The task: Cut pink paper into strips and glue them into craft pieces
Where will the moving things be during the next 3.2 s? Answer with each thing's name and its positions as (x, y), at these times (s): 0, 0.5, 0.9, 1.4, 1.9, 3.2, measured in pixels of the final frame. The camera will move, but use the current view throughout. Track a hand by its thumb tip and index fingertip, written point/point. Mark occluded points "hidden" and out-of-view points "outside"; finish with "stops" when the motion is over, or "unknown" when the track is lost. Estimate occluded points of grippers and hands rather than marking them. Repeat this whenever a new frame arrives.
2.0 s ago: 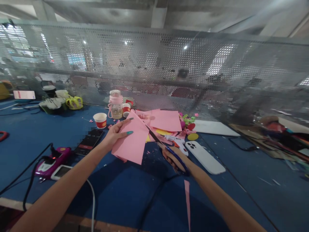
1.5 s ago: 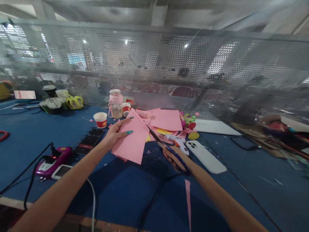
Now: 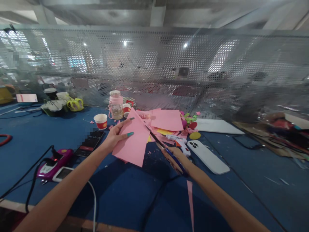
left hand: (131, 134)/(131, 119) (132, 135)/(132, 119) (129, 134)/(132, 120) (130, 135)/(132, 119) (129, 134)/(131, 118) (132, 140)/(135, 120)
right hand: (157, 150)/(163, 155) (159, 146)/(164, 155) (159, 148)/(163, 158) (162, 146)/(161, 159) (162, 147)/(163, 160) (162, 148)/(158, 160)

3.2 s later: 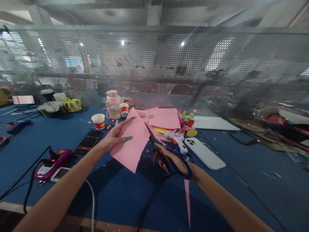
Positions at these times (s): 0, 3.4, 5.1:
pink paper sheet: (132, 142) (135, 149) (141, 155)
left hand: (129, 139)/(132, 119) (133, 143)/(138, 121) (129, 130)/(131, 120)
right hand: (159, 146)/(156, 158) (156, 148)/(159, 154) (156, 155)/(162, 159)

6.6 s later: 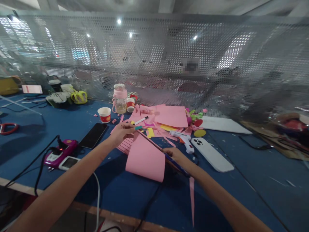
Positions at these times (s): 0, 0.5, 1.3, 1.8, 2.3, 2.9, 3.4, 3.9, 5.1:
pink paper sheet: (145, 158) (145, 162) (135, 181) (135, 181) (132, 197) (158, 111) (170, 115) stops
dark blue-handled scissors: (164, 153) (163, 155) (161, 151) (166, 147) (166, 153) (166, 153) (166, 153) (166, 153) (163, 143)
thin pink paper strip: hidden hidden (136, 128) (133, 127) (132, 127) (131, 125) (138, 129) (146, 140) (135, 130)
left hand: (139, 130)/(136, 129) (139, 132)/(136, 132) (133, 122)/(133, 123) (127, 118)/(126, 121) (126, 119)/(124, 122) (124, 121)/(123, 119) (129, 123)/(127, 120) (140, 134)/(139, 136) (138, 131)/(135, 126)
right hand: (158, 157)/(158, 161) (156, 156)/(156, 161) (158, 152)/(164, 158) (165, 146)/(170, 144) (135, 193)/(145, 165) (171, 103)/(169, 110) (152, 128)/(154, 136) (158, 141)/(159, 145) (163, 148)/(163, 144)

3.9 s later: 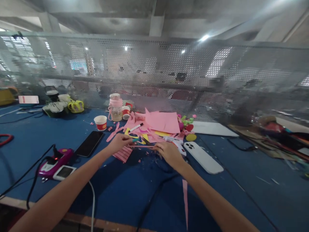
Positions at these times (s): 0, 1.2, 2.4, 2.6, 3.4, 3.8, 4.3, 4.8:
dark blue-handled scissors: (164, 161) (157, 149) (167, 145) (164, 149) (162, 154) stops
thin pink paper strip: (141, 147) (131, 137) (128, 135) stops
left hand: (135, 141)/(135, 143) (134, 138)/(131, 133) (130, 134)/(128, 129) (130, 133)/(127, 127) (130, 133)/(127, 123) stops
right hand: (154, 147)/(155, 151) (159, 154)/(159, 150) (164, 149)/(167, 148) (160, 154)/(165, 153) (157, 159)/(163, 158) (156, 158)/(162, 159) (156, 159)/(163, 162) (156, 159)/(162, 161)

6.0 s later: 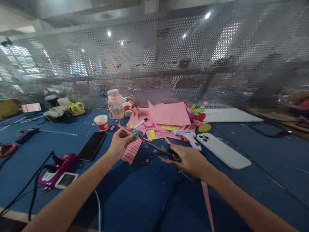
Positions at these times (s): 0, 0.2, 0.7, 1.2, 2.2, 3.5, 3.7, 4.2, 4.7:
left hand: (136, 134)/(131, 130) (136, 134)/(131, 131) (138, 136)/(133, 132) (139, 138)/(134, 134) (131, 129)/(130, 128) (133, 131)/(132, 130) (135, 132)/(133, 130) (136, 133)/(135, 131) (137, 133)/(136, 132)

